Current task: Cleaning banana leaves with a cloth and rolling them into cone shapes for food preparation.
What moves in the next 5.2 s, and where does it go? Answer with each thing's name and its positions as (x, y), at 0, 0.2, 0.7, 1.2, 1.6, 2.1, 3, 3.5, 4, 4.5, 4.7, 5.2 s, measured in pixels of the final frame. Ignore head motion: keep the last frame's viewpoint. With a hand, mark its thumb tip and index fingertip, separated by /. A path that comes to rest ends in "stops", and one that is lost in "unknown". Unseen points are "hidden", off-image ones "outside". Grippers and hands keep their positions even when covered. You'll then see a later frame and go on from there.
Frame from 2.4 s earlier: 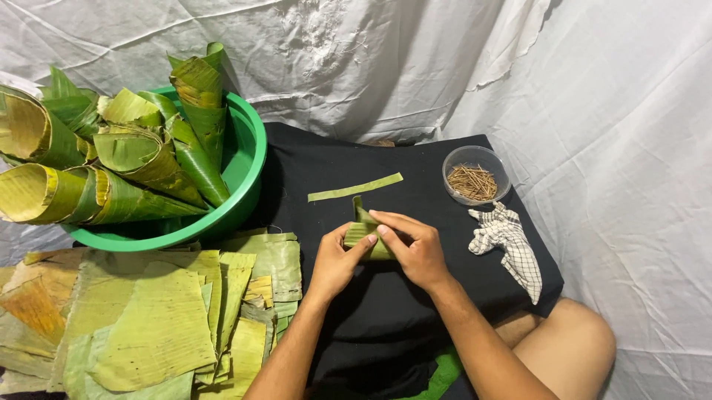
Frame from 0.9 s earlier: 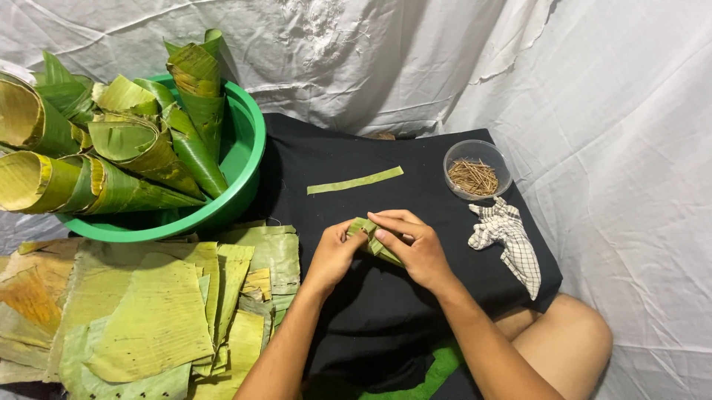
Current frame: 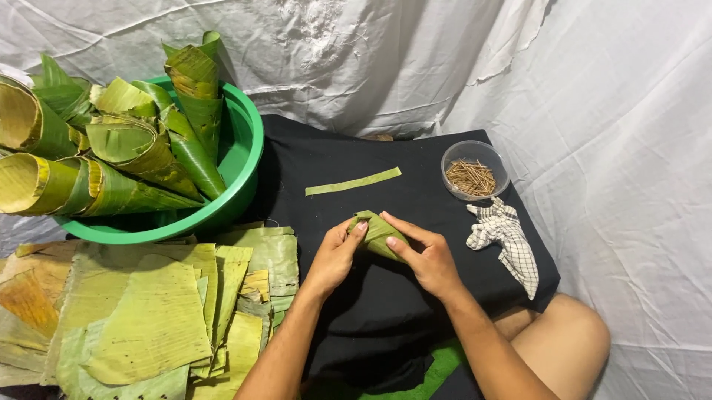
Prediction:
split dark green banana leaf: (379, 236) (371, 232) (382, 234) (385, 234) (381, 240) (382, 240) (380, 205) (378, 213) (391, 238) (383, 238) (385, 246) (386, 248)
left hand: (366, 223)/(376, 218) (383, 237)/(380, 221) (376, 225)/(379, 222) (376, 238)/(373, 226) (380, 239)/(377, 228) (375, 237)/(379, 226) (380, 235)/(365, 209) (305, 203)/(352, 200) (384, 247)/(378, 208) (372, 231)/(365, 213) (379, 235)/(373, 220) (373, 232)/(370, 220)
right hand: (387, 240)/(384, 216) (385, 241)/(378, 217) (395, 226)/(381, 211) (392, 228)/(391, 213) (390, 230)/(389, 218) (397, 236)/(391, 221) (371, 239)/(388, 199) (414, 218)/(415, 208) (412, 206)/(409, 191) (403, 228)/(400, 222) (395, 225)/(391, 225) (393, 224)/(394, 228)

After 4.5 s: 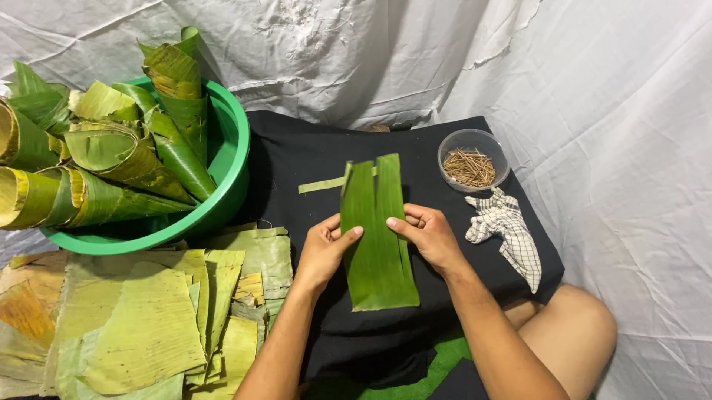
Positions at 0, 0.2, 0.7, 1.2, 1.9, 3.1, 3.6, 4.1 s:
split dark green banana leaf: (377, 236) (379, 244) (379, 247) (383, 258) (385, 247) (372, 279) (366, 270) (364, 261)
left hand: (364, 230)/(358, 210) (371, 234)/(366, 217) (365, 231)/(363, 217) (360, 225)/(369, 209) (336, 212)/(355, 206) (372, 240)/(375, 230) (357, 235)/(367, 214) (360, 229)/(362, 213)
right hand: (398, 224)/(395, 217) (388, 222)/(385, 222) (385, 222)/(387, 226) (389, 223)/(387, 212) (396, 220)/(394, 223) (379, 223)/(375, 204) (400, 219)/(394, 216) (401, 205)/(382, 200)

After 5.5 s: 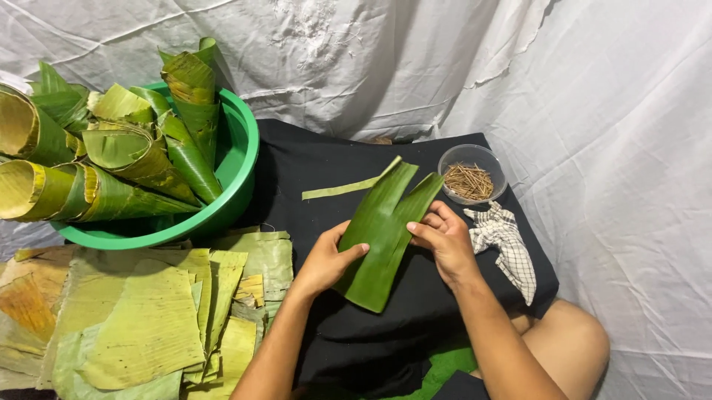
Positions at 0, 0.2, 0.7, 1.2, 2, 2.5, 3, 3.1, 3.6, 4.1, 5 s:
split dark green banana leaf: (383, 234) (386, 254) (379, 234) (252, 302) (97, 329) (68, 336) (68, 336) (66, 340) (29, 362) (124, 333) (173, 287)
yellow speckled banana leaf: (236, 357) (236, 357) (236, 357) (236, 357) (236, 357) (236, 357) (236, 357) (236, 357) (236, 357) (240, 365) (283, 308)
bunch of pale green banana leaves: (141, 321) (141, 321) (141, 321) (141, 321) (141, 321) (141, 321) (160, 329) (164, 315) (110, 309) (170, 326) (172, 344)
left hand: (371, 246)/(372, 227) (363, 253)/(374, 238) (316, 249)/(284, 216) (184, 335)/(181, 294) (31, 346)/(36, 313) (147, 369)/(115, 318) (157, 381)/(146, 319) (142, 377)/(140, 320) (87, 351)/(98, 370) (152, 390)/(135, 333) (246, 311)/(246, 270)
right hand: (408, 225)/(415, 205) (436, 212)/(439, 188) (442, 208)/(445, 200) (339, 241)/(342, 260) (177, 305)/(199, 304) (207, 275)/(215, 274) (185, 287)/(177, 279) (190, 284)/(182, 275) (216, 296)/(208, 297) (215, 345)/(230, 342) (275, 283)/(276, 291)

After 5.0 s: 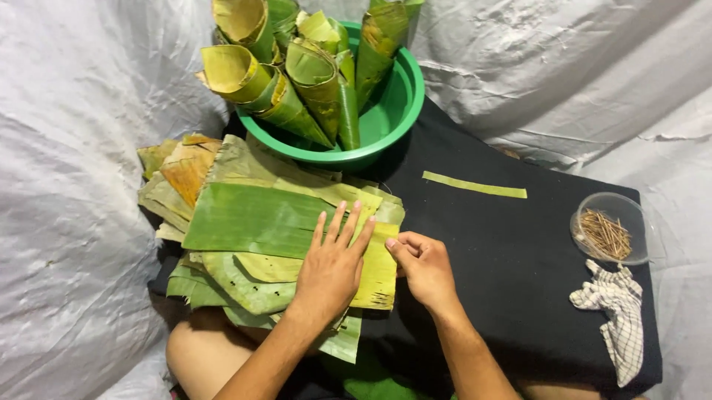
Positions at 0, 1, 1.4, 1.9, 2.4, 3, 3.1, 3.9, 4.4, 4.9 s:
yellow speckled banana leaf: (370, 267) (515, 252) (515, 261) (505, 266) stops
white checkered cloth: (615, 312) (615, 312) (615, 312) (615, 312) (613, 293) (636, 290) (575, 249) (457, 226) (544, 250) (545, 251)
left hand: (360, 254)/(375, 219) (450, 225)/(461, 195) (477, 237)/(491, 203) (475, 267)/(478, 230) (480, 286)/(460, 230) (464, 270)/(451, 228) (458, 261)/(454, 227) (455, 261)/(456, 229) (458, 259)/(460, 226) (452, 260)/(456, 226)
right hand: (391, 242)/(387, 249) (627, 251)/(614, 249) (612, 267)/(602, 264) (567, 279)/(579, 260) (597, 297)/(611, 271) (665, 301)/(684, 279) (614, 271)/(625, 247) (486, 245)/(476, 223) (568, 270)/(566, 250) (578, 274)/(582, 245)

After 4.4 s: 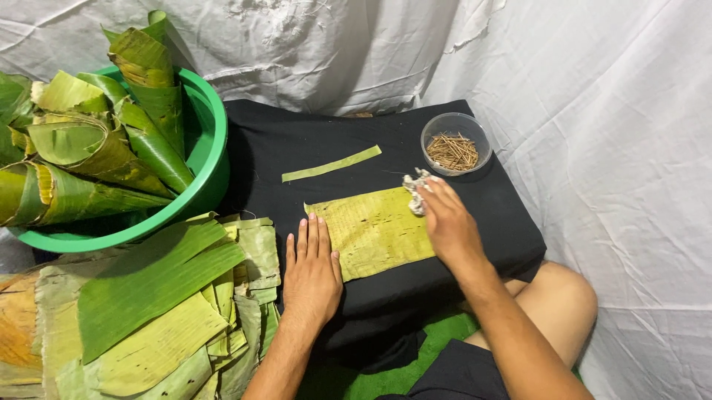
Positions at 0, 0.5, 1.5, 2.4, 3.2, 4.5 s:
white checkered cloth: (418, 191) (414, 195) (373, 215) (404, 215) (451, 205) (404, 232)
right hand: (427, 208)/(416, 191) (426, 212)/(418, 185) (389, 237)/(371, 208) (414, 230)/(404, 209) (466, 215)/(458, 200) (418, 247)/(404, 228)

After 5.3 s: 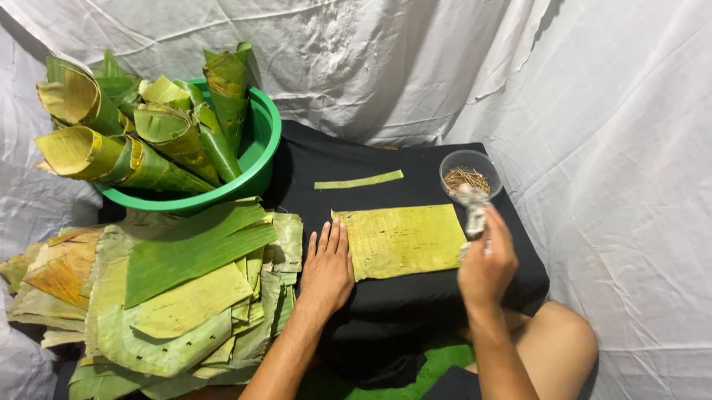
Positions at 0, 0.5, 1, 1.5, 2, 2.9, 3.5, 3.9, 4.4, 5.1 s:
white checkered cloth: (475, 213) (354, 243) (401, 239) (452, 234) (445, 205) (417, 248) (476, 227) (492, 227) (510, 239) (510, 239)
right hand: (486, 231)/(483, 213) (363, 266)/(352, 247) (411, 260)/(400, 241) (464, 251)/(454, 234) (460, 225)/(455, 207) (429, 273)/(416, 246) (497, 245)/(483, 223) (497, 241)/(494, 222) (458, 224)/(462, 220) (454, 229)/(458, 228)

